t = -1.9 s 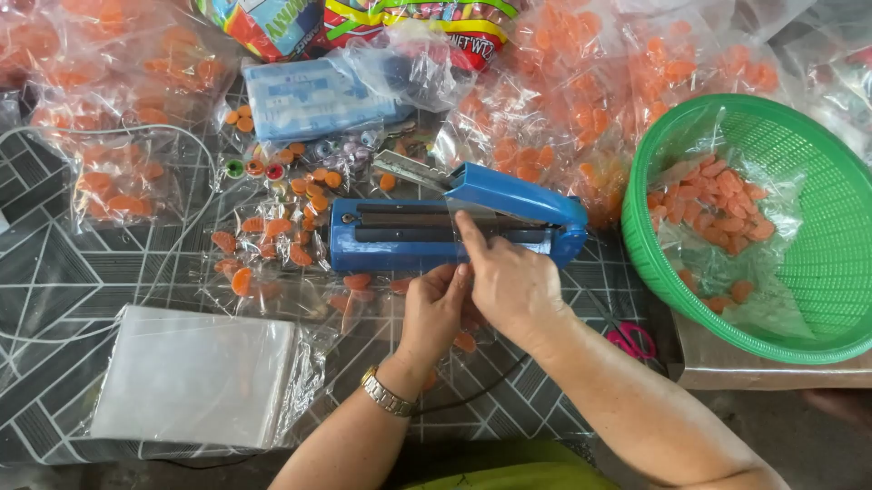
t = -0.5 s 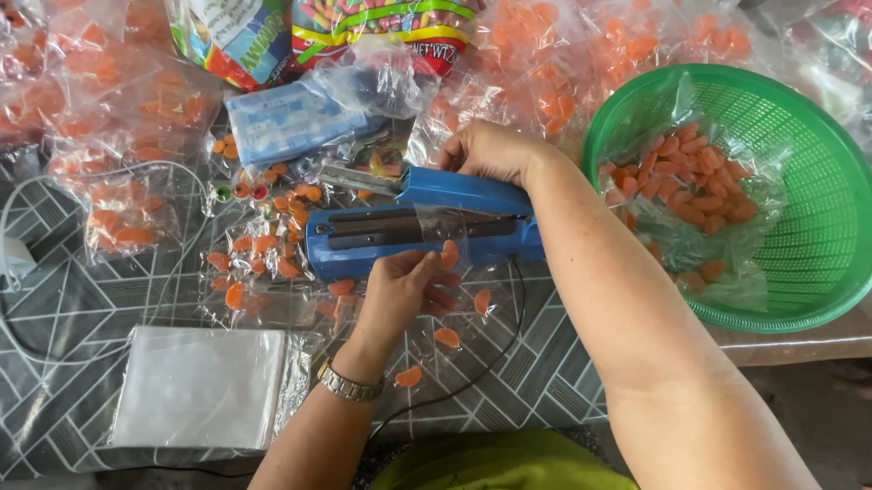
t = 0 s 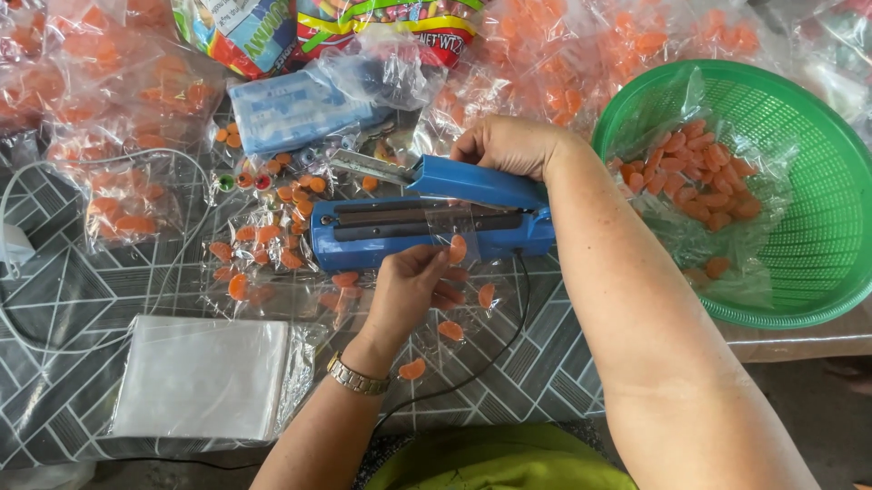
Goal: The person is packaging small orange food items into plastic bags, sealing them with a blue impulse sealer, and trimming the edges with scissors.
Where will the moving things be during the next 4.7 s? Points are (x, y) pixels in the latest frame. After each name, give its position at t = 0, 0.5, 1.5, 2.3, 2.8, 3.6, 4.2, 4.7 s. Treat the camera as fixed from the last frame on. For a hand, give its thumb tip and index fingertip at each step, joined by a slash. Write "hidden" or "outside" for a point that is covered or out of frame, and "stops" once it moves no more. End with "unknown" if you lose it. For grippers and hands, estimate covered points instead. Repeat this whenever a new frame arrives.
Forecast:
left hand: (448, 257)/(454, 256) (444, 234)/(458, 248) (462, 243)/(467, 262) (456, 244)/(468, 259) (455, 246)/(465, 258) (448, 245)/(465, 256) (448, 248)/(464, 260) (447, 234)/(470, 244)
right hand: (462, 195)/(446, 175) (451, 92)/(440, 95) (399, 146)/(413, 130) (401, 150)/(414, 137) (399, 147)/(420, 148) (501, 248)/(472, 207) (468, 248)/(439, 210) (501, 235)/(475, 240)

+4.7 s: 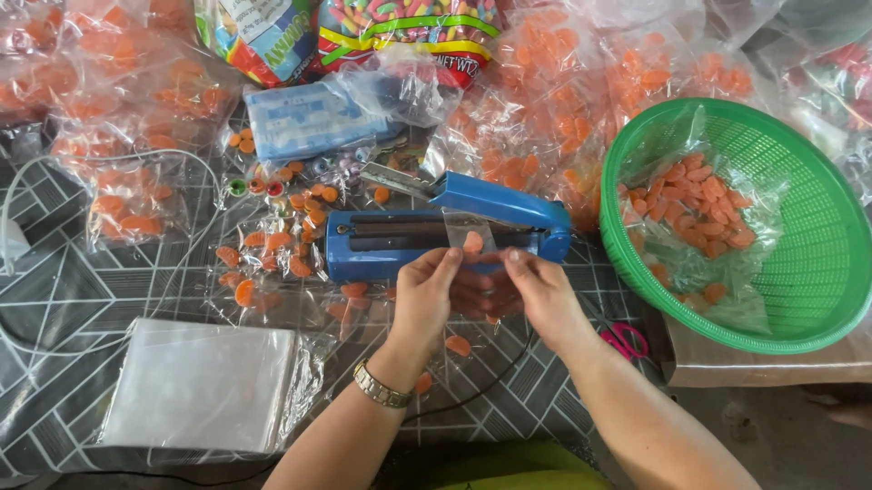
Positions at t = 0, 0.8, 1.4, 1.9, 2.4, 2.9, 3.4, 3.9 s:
clear plastic sleeve with orange candies: (471, 259) (436, 266) (431, 323) (466, 338) (466, 338) (475, 326) (482, 321) (468, 322)
orange candy slice: hidden hidden hidden hidden (671, 201) (509, 314) hidden hidden
left hand: (458, 249)/(479, 259) (421, 253)/(435, 241) (428, 283)/(439, 282) (482, 318)/(477, 318) (492, 317)/(487, 323) (496, 317)/(497, 307) (510, 349)/(489, 307) (480, 340)/(484, 332)
right hand: (511, 252)/(483, 256) (469, 315)/(458, 314) (468, 415)/(457, 411) (723, 237)/(707, 228) (663, 221)/(671, 199) (501, 293)/(506, 288) (499, 313)/(496, 320) (486, 284)/(481, 294)

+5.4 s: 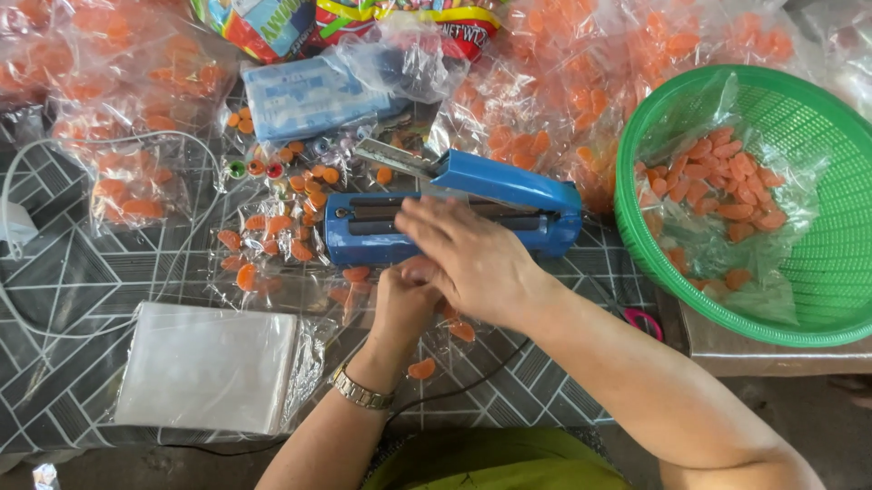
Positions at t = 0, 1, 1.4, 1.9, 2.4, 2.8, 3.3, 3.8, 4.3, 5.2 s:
clear plastic sleeve with orange candies: (447, 265) (463, 262) (464, 262) (466, 259) (466, 258) (466, 259) (467, 261) (465, 262) (463, 261) (465, 254)
left hand: (440, 283)/(443, 286) (472, 253)/(468, 251) (476, 251)/(470, 254) (488, 272)/(478, 260) (461, 257)/(476, 259) (472, 268)/(477, 259) (475, 266)/(477, 263) (469, 258)/(470, 260) (470, 261)/(473, 261) (463, 253)/(471, 252)
right hand: (406, 267)/(396, 218) (417, 128)/(435, 119) (409, 136)/(434, 125) (403, 140)/(432, 138) (405, 150)/(434, 144) (410, 145)/(438, 145) (416, 147)/(444, 144) (423, 150)/(442, 142) (484, 230)/(464, 220) (498, 261)/(470, 208)

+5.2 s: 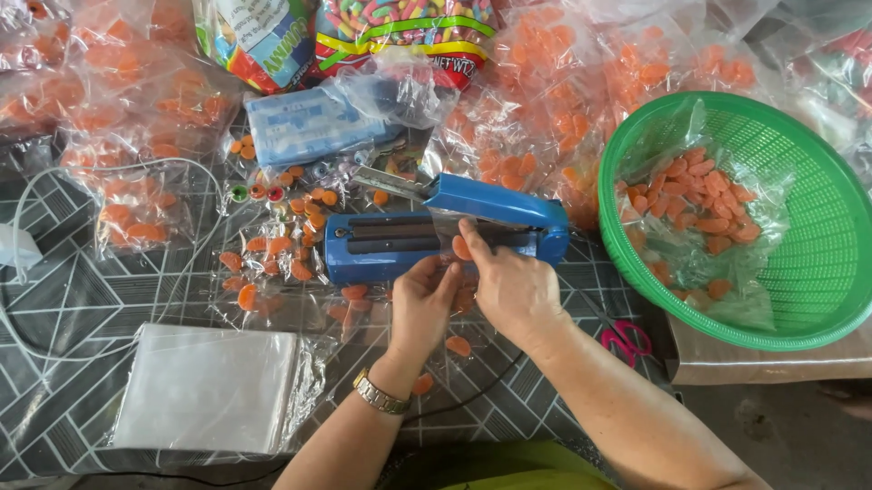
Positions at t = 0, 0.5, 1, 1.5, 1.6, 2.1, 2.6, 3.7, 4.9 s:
clear plastic sleeve with orange candies: (459, 268) (458, 276) (461, 285) (464, 288) (464, 288) (464, 287) (461, 286) (461, 283) (462, 290)
left hand: (458, 267)/(465, 266) (450, 274)/(452, 264) (455, 281)/(457, 271) (459, 283)/(461, 276) (463, 284)/(465, 276) (446, 270)/(462, 267) (423, 266)/(462, 264) (417, 269)/(461, 272) (468, 309)/(460, 313)
right hand: (491, 274)/(463, 224) (529, 227)/(534, 222) (417, 141)/(431, 132) (406, 157)/(432, 150) (404, 156)/(431, 156) (407, 160)/(433, 162) (405, 163)/(431, 164) (476, 278)/(450, 229) (476, 310)/(472, 303)

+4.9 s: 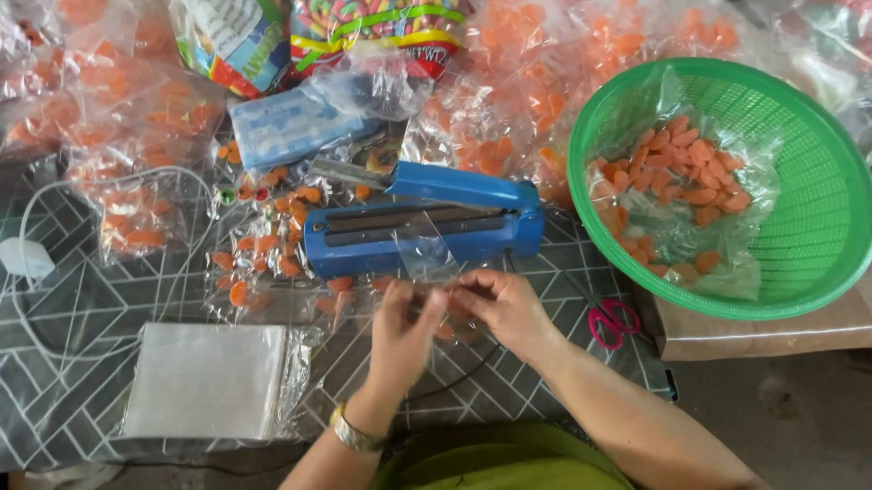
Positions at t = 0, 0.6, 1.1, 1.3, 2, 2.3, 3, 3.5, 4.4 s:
clear plastic sleeve with orange candies: (435, 279) (436, 320) (439, 323) (440, 322) (441, 324) (437, 321) (439, 321) (430, 315) (426, 307)
left hand: (440, 297)/(435, 302) (432, 271)/(436, 274) (452, 285)/(449, 287) (456, 288)/(445, 282) (457, 292)/(422, 243) (464, 295)/(421, 242) (457, 302)/(416, 246) (414, 280)/(422, 286) (445, 299)/(439, 280)
right hand: (449, 297)/(446, 291) (572, 262)/(566, 245) (695, 200)/(674, 197) (706, 200)/(669, 176) (463, 280)/(449, 271) (451, 278)/(439, 274) (445, 282)/(441, 283) (437, 280)/(434, 275) (436, 254)/(432, 253)

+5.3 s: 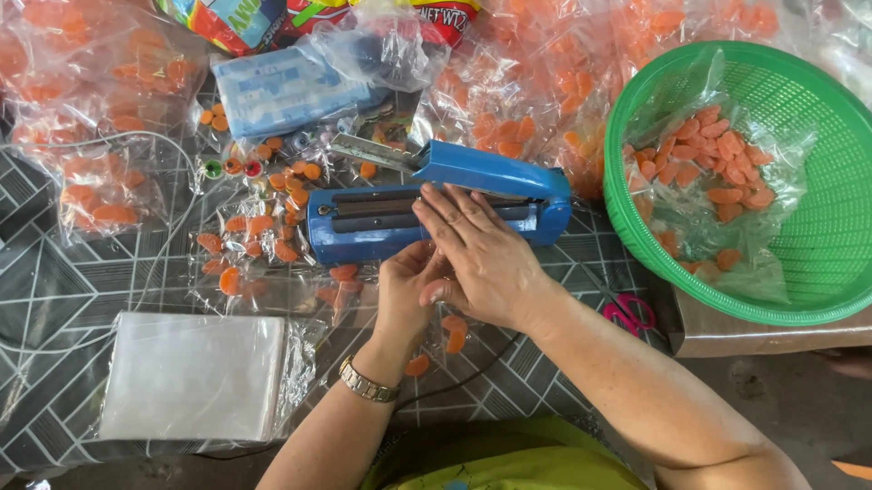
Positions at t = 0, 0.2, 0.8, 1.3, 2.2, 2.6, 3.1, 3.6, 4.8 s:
left hand: (451, 245)/(455, 253) (450, 239)/(455, 254) (446, 236)/(453, 259) (451, 234)/(455, 243) (469, 284)/(467, 260) (468, 280)/(470, 256) (464, 271)/(464, 253) (456, 275)/(461, 254) (443, 248)/(455, 245)
right hand: (418, 305)/(422, 205) (422, 310)/(427, 215) (463, 99)/(460, 98) (399, 139)/(425, 130) (403, 135)/(443, 183) (406, 137)/(443, 184) (408, 139)/(436, 174) (444, 118)/(438, 119) (485, 246)/(439, 196)

